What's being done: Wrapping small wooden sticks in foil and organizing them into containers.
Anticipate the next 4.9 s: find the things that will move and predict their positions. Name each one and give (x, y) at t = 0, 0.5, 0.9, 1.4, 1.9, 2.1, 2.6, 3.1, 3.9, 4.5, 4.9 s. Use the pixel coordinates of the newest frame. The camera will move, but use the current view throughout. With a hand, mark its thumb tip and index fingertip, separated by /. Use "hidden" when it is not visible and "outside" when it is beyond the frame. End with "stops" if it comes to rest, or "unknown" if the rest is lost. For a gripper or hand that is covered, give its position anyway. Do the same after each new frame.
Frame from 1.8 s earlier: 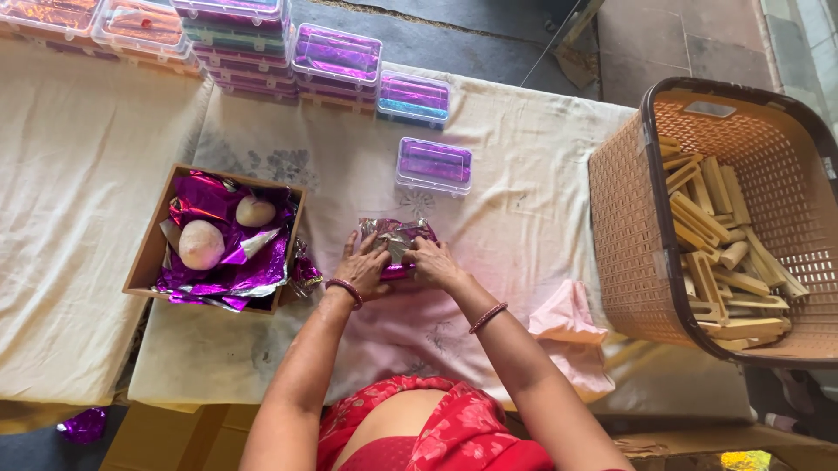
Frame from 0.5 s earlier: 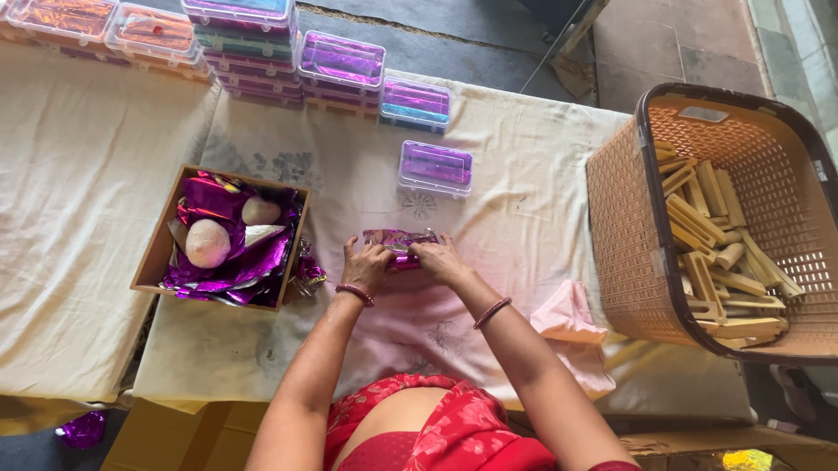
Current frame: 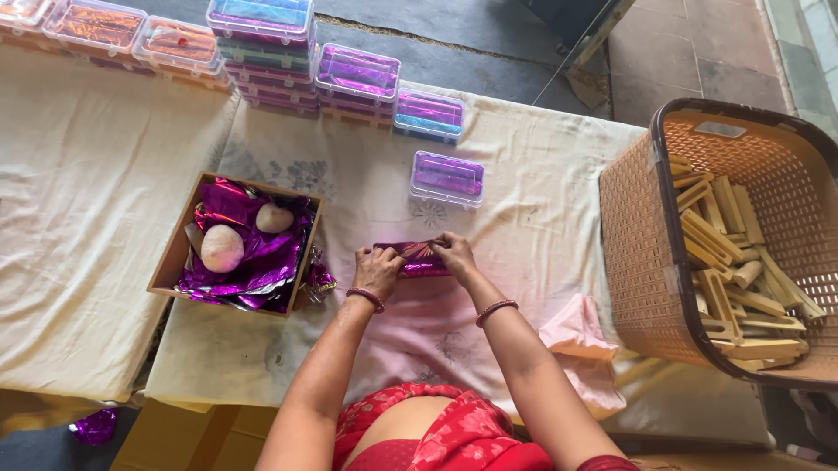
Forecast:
purple foil-wrapped stick: (414, 259) (410, 263) (407, 271) (414, 276) (417, 283) (416, 283) (422, 280) (421, 280) (419, 274) (410, 279) (426, 279)
left hand: (403, 274)/(402, 262) (398, 268)/(400, 265) (397, 279)/(390, 237) (394, 270)/(403, 265) (395, 279)/(403, 274) (398, 278)/(404, 273) (405, 280)/(408, 271) (407, 279)/(408, 273) (404, 269)/(408, 267) (386, 284)/(391, 278) (412, 278)/(416, 276)
right hand: (430, 244)/(430, 243) (432, 271)/(420, 250) (433, 272)/(424, 265) (432, 279)/(429, 272) (440, 284)/(431, 276) stops

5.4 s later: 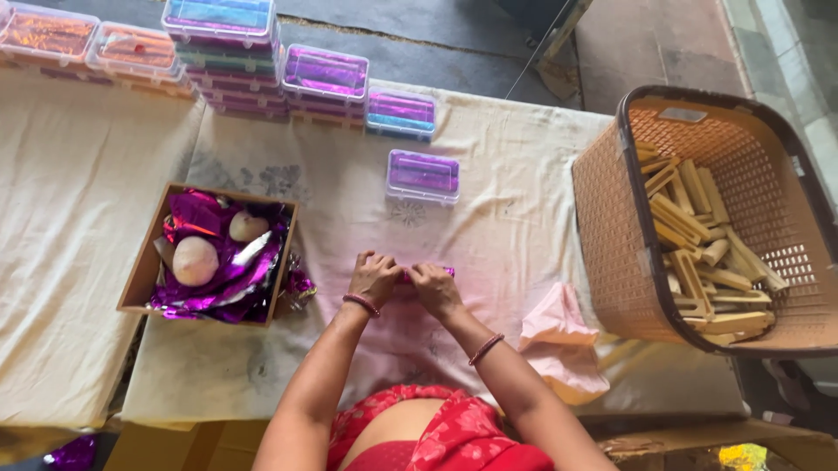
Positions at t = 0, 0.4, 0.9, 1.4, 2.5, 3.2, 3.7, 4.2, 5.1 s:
purple foil-wrapped stick: (411, 273) (425, 243) (434, 184) (412, 180) (423, 186) (427, 187) (416, 196) hidden hidden
clear plastic container with purple sticks: (423, 177) (423, 177) (432, 159) (427, 166) (433, 168) (431, 169) (420, 179) (418, 189) (416, 191)
left hand: (397, 275)/(399, 273) (392, 194)/(385, 196) (393, 136)/(400, 136) (385, 180)/(388, 170) (399, 196)/(400, 183) (407, 210)/(404, 182) (391, 222)/(393, 200) (399, 235)/(385, 203) (404, 223)/(397, 205)
right hand: (415, 279)/(409, 269) (441, 258)/(440, 243) (444, 200)/(447, 183) (434, 184)/(426, 176) (440, 195)/(427, 183) (441, 211)/(432, 186) (434, 205)/(437, 176) (417, 221)/(415, 205) (443, 245)/(457, 219)

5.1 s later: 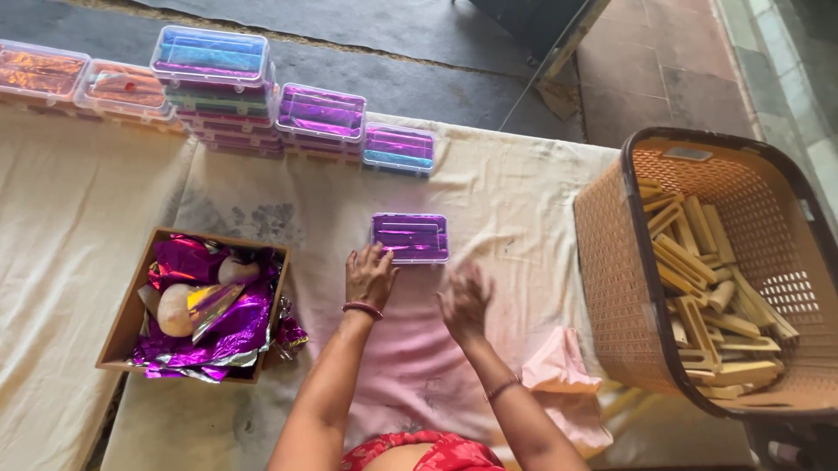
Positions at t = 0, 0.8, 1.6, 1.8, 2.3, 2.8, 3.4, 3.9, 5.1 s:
clear plastic container with purple sticks: (410, 238) (403, 267) stops
pale pink cloth: (566, 383) (492, 311) (432, 274) (396, 274) (429, 294) (436, 274) (392, 289) (420, 257) (417, 256)
left hand: (397, 270)/(390, 252) (380, 291)/(368, 287) (383, 301)/(355, 272) (366, 299)/(354, 274) (366, 300)/(358, 269) (383, 301)/(355, 273) (363, 299)/(352, 274) (378, 299)/(353, 272) (374, 298)/(354, 270)
right hand: (438, 295)/(452, 269) (499, 286)/(495, 276) (412, 275)/(412, 268) (370, 287)/(364, 267) (400, 287)/(410, 278) (421, 273)/(424, 258) (375, 319)/(365, 295) (382, 285)/(402, 246) (374, 277)/(390, 236)

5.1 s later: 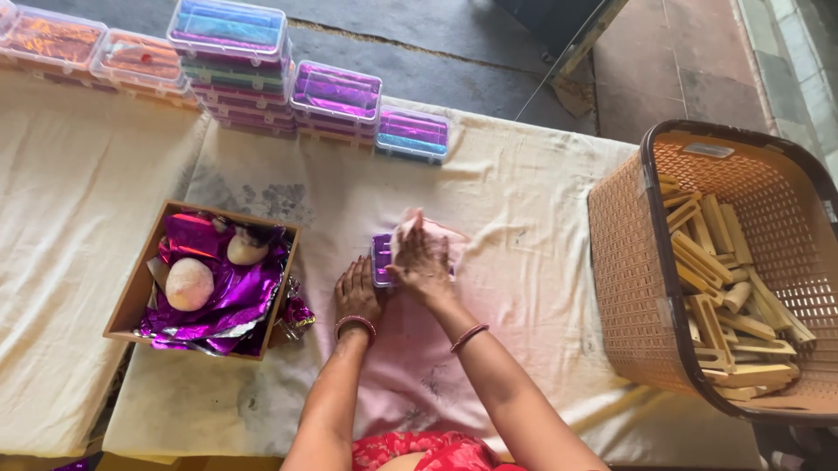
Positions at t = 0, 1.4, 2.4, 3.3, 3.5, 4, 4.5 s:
clear plastic container with purple sticks: (410, 259) (414, 259) (415, 260) (420, 260) (411, 259) (426, 273) (432, 279)
pale pink cloth: (431, 243) (411, 271) (428, 248) (409, 242) (423, 239) (474, 267) (438, 256)
left hand: (384, 285)/(365, 257) (375, 290)/(366, 256) (373, 288)/(369, 260) (371, 292)/(369, 263) (382, 286)/(368, 259) (400, 298)/(385, 267) (391, 297)/(386, 271)
right hand: (386, 263)/(402, 223) (379, 286)/(382, 268) (373, 269)/(403, 226) (379, 240)/(390, 217) (396, 243)/(405, 214) (455, 286)/(475, 250) (398, 279)/(411, 245)

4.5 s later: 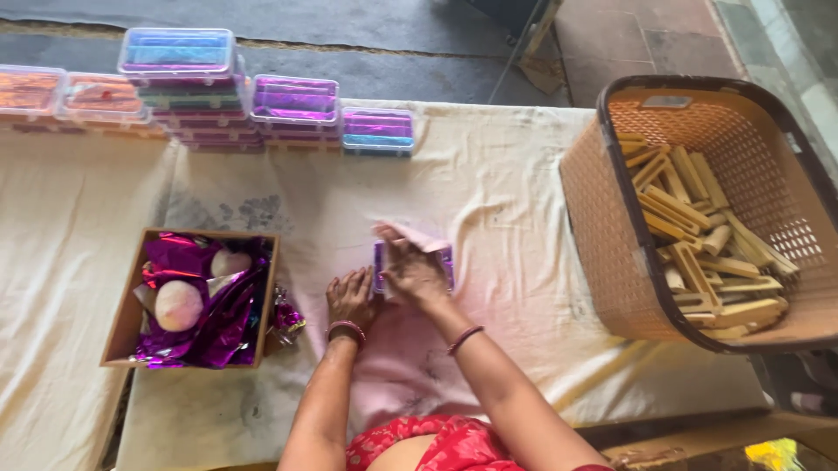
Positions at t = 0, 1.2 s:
pale pink cloth: (415, 245) (409, 265)
left hand: (377, 292)/(369, 267) (395, 302)/(384, 266)
right hand: (379, 272)/(388, 238) (397, 280)/(397, 269)

